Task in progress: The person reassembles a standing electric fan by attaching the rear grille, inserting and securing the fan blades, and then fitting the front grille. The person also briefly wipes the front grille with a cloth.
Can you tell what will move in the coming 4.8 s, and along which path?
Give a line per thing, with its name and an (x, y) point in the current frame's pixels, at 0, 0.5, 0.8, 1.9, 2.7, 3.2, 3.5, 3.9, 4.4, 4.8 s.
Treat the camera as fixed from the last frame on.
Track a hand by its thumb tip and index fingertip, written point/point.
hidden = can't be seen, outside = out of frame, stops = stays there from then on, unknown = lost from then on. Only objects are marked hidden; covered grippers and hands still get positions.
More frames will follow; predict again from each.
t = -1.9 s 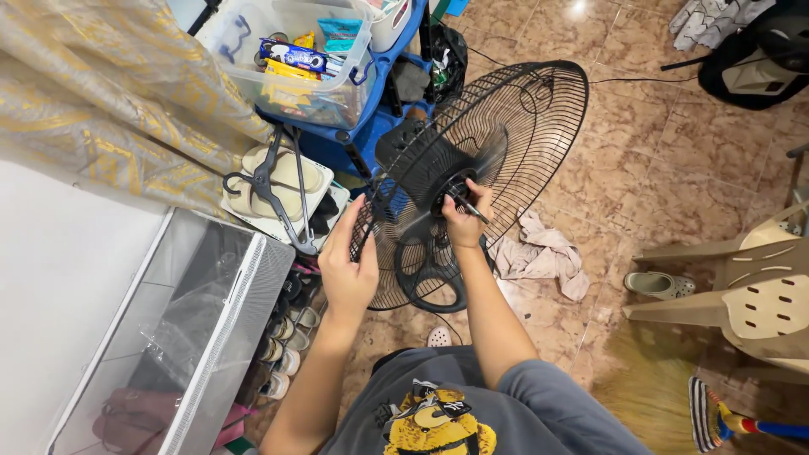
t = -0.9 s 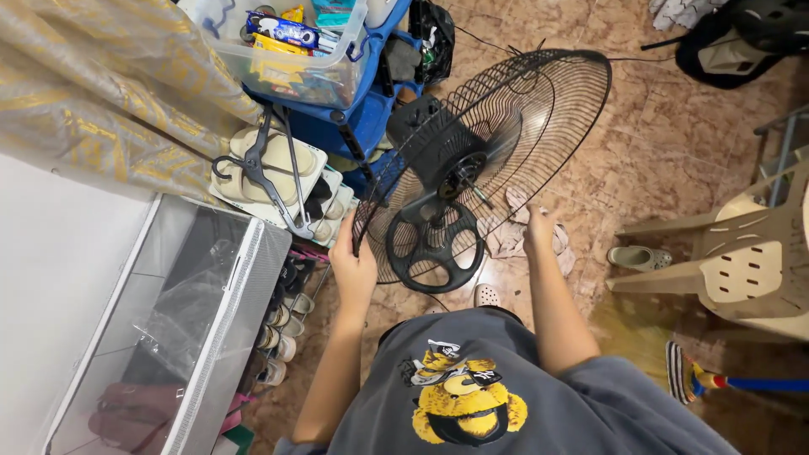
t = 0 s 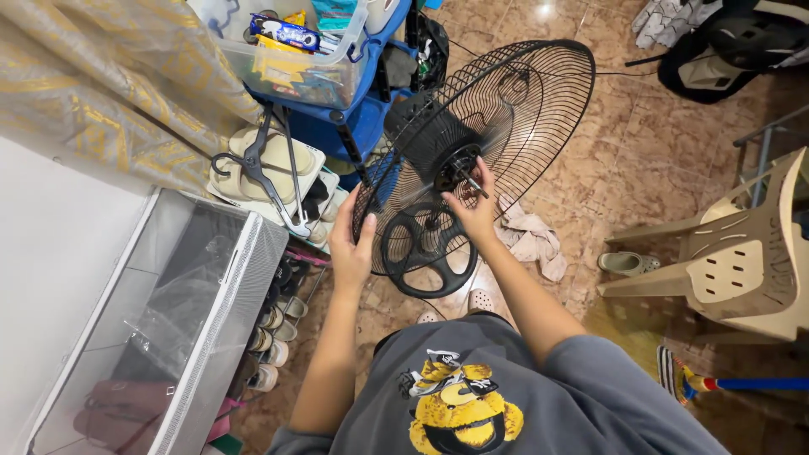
left hand: (372, 211)/(362, 184) (373, 209)/(364, 182) (374, 208)/(365, 182) (376, 216)/(368, 189) (363, 215)/(360, 196) (361, 219)/(357, 200) (358, 221)/(354, 199) (359, 219)/(355, 199) (363, 221)/(357, 202) (370, 223)/(355, 204)
right hand: (446, 194)/(479, 159) (458, 182)/(481, 156) (447, 168)/(475, 146) (454, 167)/(476, 156) (568, 129)/(565, 123) (569, 130)/(569, 125) (494, 189)/(514, 167) (449, 163)/(470, 152) (453, 163)/(475, 158) (449, 171)/(475, 156)

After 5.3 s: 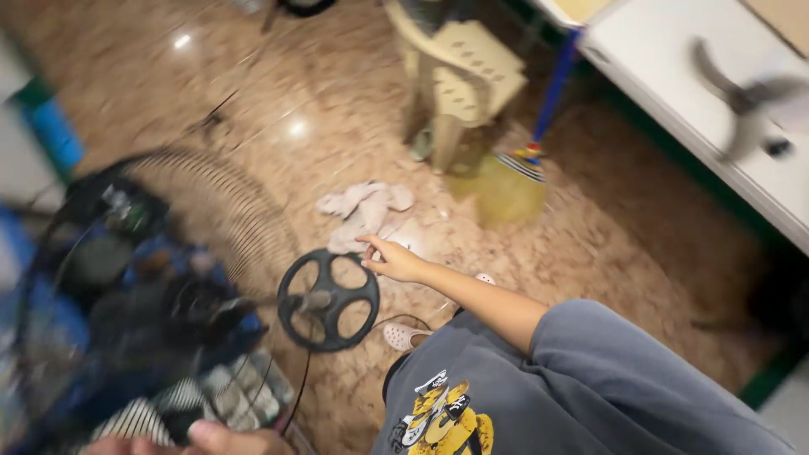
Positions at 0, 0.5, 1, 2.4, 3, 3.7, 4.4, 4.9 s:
translucent gray three-blade fan propeller: (743, 101) (743, 101) (743, 101) outside (653, 26) (401, 258) (224, 318) (204, 357)
black round blade cap: (777, 147) (777, 147) (777, 147) outside outside (429, 252) (260, 298) (242, 347)
right hand: (362, 265)/(352, 240) (621, 178)/(623, 163) (707, 161)/(706, 155) (752, 90)/(753, 87) (637, 9)/(628, 21) (395, 250)/(382, 216) (271, 300)/(235, 271) (279, 305)/(264, 271)

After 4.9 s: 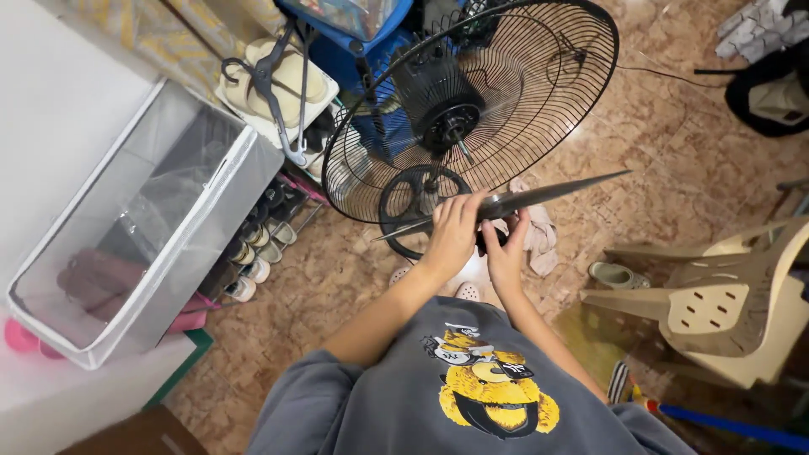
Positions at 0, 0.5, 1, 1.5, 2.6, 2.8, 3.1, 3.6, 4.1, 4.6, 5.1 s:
translucent gray three-blade fan propeller: (493, 207) (496, 203) (524, 201) (502, 192) (496, 188) (501, 186) (493, 195) (482, 169) (485, 166) (481, 161) (477, 157)
black round blade cap: (496, 236) (503, 230) (539, 230) (523, 216) (526, 218) (555, 222) (540, 227) (528, 178) (530, 178) (525, 173) (520, 169)
left hand: (474, 223)/(484, 188) (478, 235)/(478, 204) (458, 173)/(474, 164) (407, 212)/(417, 197) (483, 194)/(477, 160) (483, 197)/(475, 164) (483, 214)/(468, 190) (474, 193)/(467, 179) (473, 189)/(466, 176) (469, 181)/(460, 172) (466, 177)/(461, 171)
right hand: (484, 217)/(518, 193) (481, 220)/(528, 192) (510, 223)/(551, 183) (495, 207)/(511, 169) (497, 206)/(525, 173) (522, 207)/(546, 190) (513, 217)/(527, 196) (498, 179)/(510, 144) (501, 177)/(514, 145) (496, 170)/(509, 140) (493, 166)/(506, 137)

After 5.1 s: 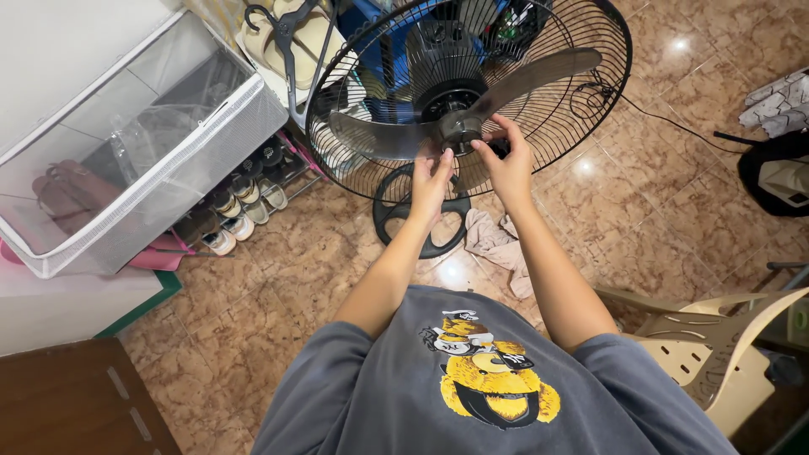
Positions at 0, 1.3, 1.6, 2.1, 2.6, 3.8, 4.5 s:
black wire rear fan grille: (468, 86) (468, 86) (468, 86) (468, 86) (468, 86) (468, 86) (465, 67)
translucent gray three-blade fan propeller: (460, 130) (459, 116) (467, 123) (474, 131) (478, 130) (459, 108) (459, 108)
black round blade cap: (498, 148) (513, 158) (511, 164) (525, 163) (522, 157) (492, 159) (463, 148)
left hand: (448, 152)/(445, 147) (441, 140)/(446, 128) (456, 132)/(467, 114) (463, 144)/(466, 115) (466, 145)/(467, 113) (432, 80)/(436, 53) (379, 41)/outside
right hand: (476, 145)/(493, 116) (511, 173)/(528, 143) (513, 176)/(527, 149) (502, 182)/(550, 151) (506, 181)/(591, 146) (480, 167)/(502, 152) (446, 159)/(475, 140)

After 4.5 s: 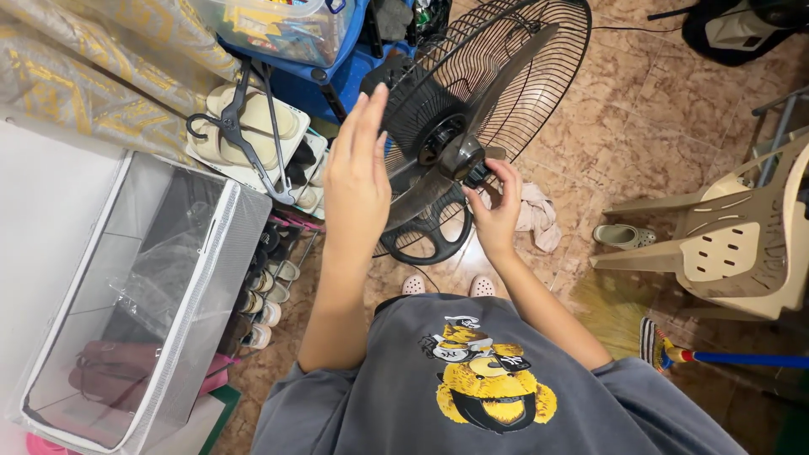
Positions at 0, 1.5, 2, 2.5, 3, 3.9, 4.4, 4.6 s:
left hand: (379, 140)/(378, 92) (379, 143)/(389, 97) (473, 185)/(481, 158) (462, 176)/(452, 146) stops
right hand: (465, 190)/(486, 162) (464, 181)/(490, 159) (473, 179)/(495, 158) (469, 185)/(484, 160) (480, 174)/(496, 160) (469, 181)/(486, 157) (479, 189)/(499, 164) (502, 170)/(511, 162)

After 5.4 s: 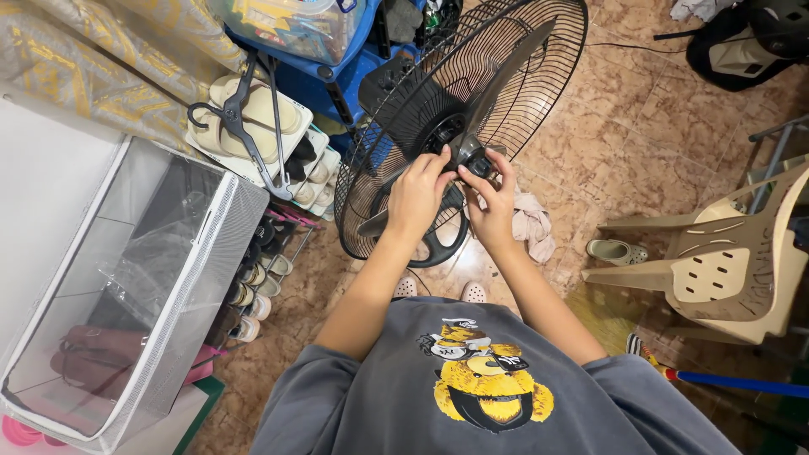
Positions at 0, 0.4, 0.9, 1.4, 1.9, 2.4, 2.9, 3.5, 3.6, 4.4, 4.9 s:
right hand: (466, 188)/(466, 169) (489, 174)/(497, 166) (468, 188)/(472, 164) (485, 180)/(508, 160) (469, 187)/(475, 163) (489, 182)/(508, 155) (470, 193)/(477, 170) (485, 170)/(490, 164) (476, 177)/(491, 158) (489, 185)/(489, 167) (504, 173)/(505, 165)

